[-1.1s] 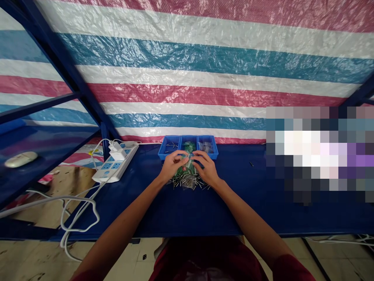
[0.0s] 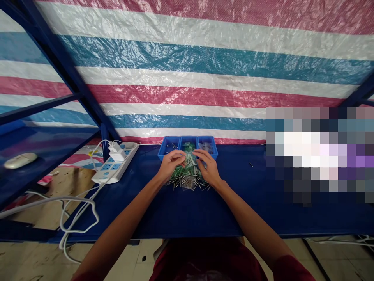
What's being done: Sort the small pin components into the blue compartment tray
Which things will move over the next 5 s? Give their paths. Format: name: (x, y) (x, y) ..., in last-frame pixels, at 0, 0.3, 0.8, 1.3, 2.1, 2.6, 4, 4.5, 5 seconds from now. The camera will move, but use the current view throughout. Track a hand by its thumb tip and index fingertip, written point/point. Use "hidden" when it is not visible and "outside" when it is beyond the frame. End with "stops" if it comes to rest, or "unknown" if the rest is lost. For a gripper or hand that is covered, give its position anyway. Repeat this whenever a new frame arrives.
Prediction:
small clear bag with green part: (189, 160) (191, 159) (191, 161) (190, 157) (190, 159) (180, 150) hidden hidden hidden
left hand: (187, 158)/(186, 156) (186, 156)/(188, 162) (192, 164)/(189, 168) (185, 156)/(185, 154) (190, 161)/(188, 164) (171, 148)/(174, 156) (172, 140)/(172, 140) (191, 159)/(192, 156) (188, 165)/(189, 165)
right hand: (199, 159)/(192, 155) (196, 160)/(192, 160) (200, 159)/(193, 153) (193, 161)/(194, 164) (193, 160)/(194, 166) (198, 154)/(195, 157) (198, 157)/(196, 159) (202, 160)/(201, 162) (205, 164)/(207, 161)

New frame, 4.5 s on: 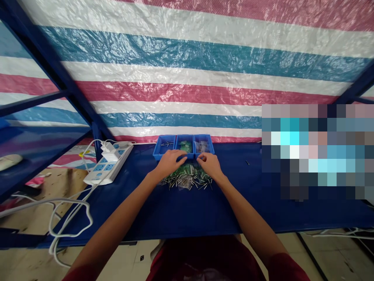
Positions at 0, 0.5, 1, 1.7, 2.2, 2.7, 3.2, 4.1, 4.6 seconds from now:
left hand: (187, 158)/(188, 156) (183, 165)/(185, 165) (187, 162)/(187, 159) (183, 159)/(181, 153) (185, 161)/(185, 162) (185, 162)/(185, 163) (182, 157)/(184, 161) (185, 161)/(184, 161) (184, 159)/(182, 155)
right hand: (198, 160)/(197, 161) (201, 164)/(203, 160) (191, 159)/(189, 162) (190, 162)/(183, 158) (191, 161)/(185, 159) (189, 161)/(187, 162) (190, 160)/(188, 161) (190, 160)/(188, 159) (190, 162)/(185, 160)

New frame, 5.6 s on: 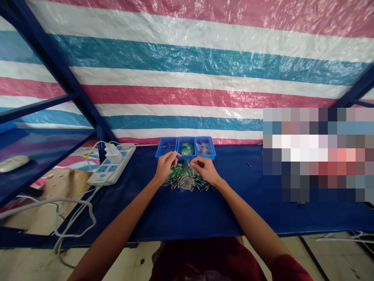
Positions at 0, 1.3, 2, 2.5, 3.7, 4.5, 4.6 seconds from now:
left hand: (177, 152)/(181, 158) (185, 168)/(186, 166) (185, 167)/(185, 166) (187, 162)/(186, 153) (187, 163)/(187, 162) stops
right hand: (190, 164)/(190, 167) (198, 167)/(196, 167) (195, 168)/(196, 170) (195, 158)/(192, 160) (196, 161)/(190, 155) (194, 162)/(186, 157) (193, 163)/(186, 158)

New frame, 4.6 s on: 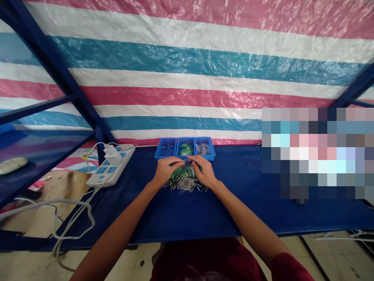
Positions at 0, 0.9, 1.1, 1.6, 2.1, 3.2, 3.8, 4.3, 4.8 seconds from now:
small clear plastic bag: (188, 162) (188, 163) (189, 162) (187, 160) (186, 162) (187, 162) (187, 162) (185, 161) (196, 151)
left hand: (185, 163)/(183, 163) (185, 161)/(185, 163) (186, 161)/(185, 163) (184, 160)/(187, 161) (186, 162)/(184, 165) (186, 163)/(186, 162) (186, 164)/(185, 163) (182, 157)/(183, 161) (178, 155)/(179, 159)
right hand: (192, 163)/(186, 158) (192, 160)/(191, 163) (196, 159)/(192, 157) (193, 162)/(190, 162) (193, 164)/(187, 160) (189, 164)/(187, 164) (189, 164)/(187, 163) (191, 163)/(187, 163) (198, 154)/(198, 158)

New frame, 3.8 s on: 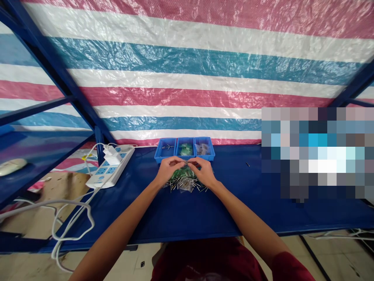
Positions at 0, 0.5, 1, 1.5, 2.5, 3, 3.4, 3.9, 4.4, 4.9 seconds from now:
small clear plastic bag: (186, 162) (185, 162) (196, 152) hidden hidden hidden hidden hidden hidden hidden
left hand: (186, 164)/(185, 164) (182, 157)/(183, 162) (178, 155)/(179, 160) (185, 182)/(186, 169) (184, 183)/(184, 167) (184, 181)/(185, 171) (185, 173)/(186, 168) (184, 156)/(186, 157) (186, 160)/(185, 160) (185, 161)/(184, 162)
right hand: (189, 164)/(186, 164) (190, 163)/(187, 163) (198, 154)/(198, 159) (200, 166)/(202, 166) (190, 180)/(195, 165) (191, 179)/(195, 165) (196, 170)/(198, 163) (197, 166)/(199, 166) (190, 157)/(188, 158) (192, 162)/(186, 159)

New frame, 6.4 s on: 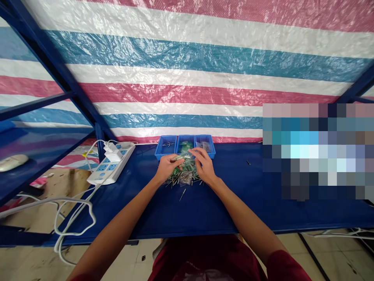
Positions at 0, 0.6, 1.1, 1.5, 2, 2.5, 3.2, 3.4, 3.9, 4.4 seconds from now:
left hand: (186, 159)/(182, 164) (186, 161)/(186, 158) (185, 159)/(182, 149) (185, 160)/(183, 161) (180, 156)/(183, 154) (183, 157)/(182, 152) (183, 157)/(182, 151) (179, 153)/(183, 156) (183, 156)/(181, 152) (185, 160)/(184, 154)
right hand: (197, 158)/(187, 151) (192, 158)/(189, 156) (194, 159)/(187, 153) (192, 158)/(189, 154) (193, 158)/(189, 157) (193, 159)/(186, 154) (196, 158)/(187, 154) (191, 159)/(187, 158) (194, 157)/(188, 151) (194, 155)/(191, 152)

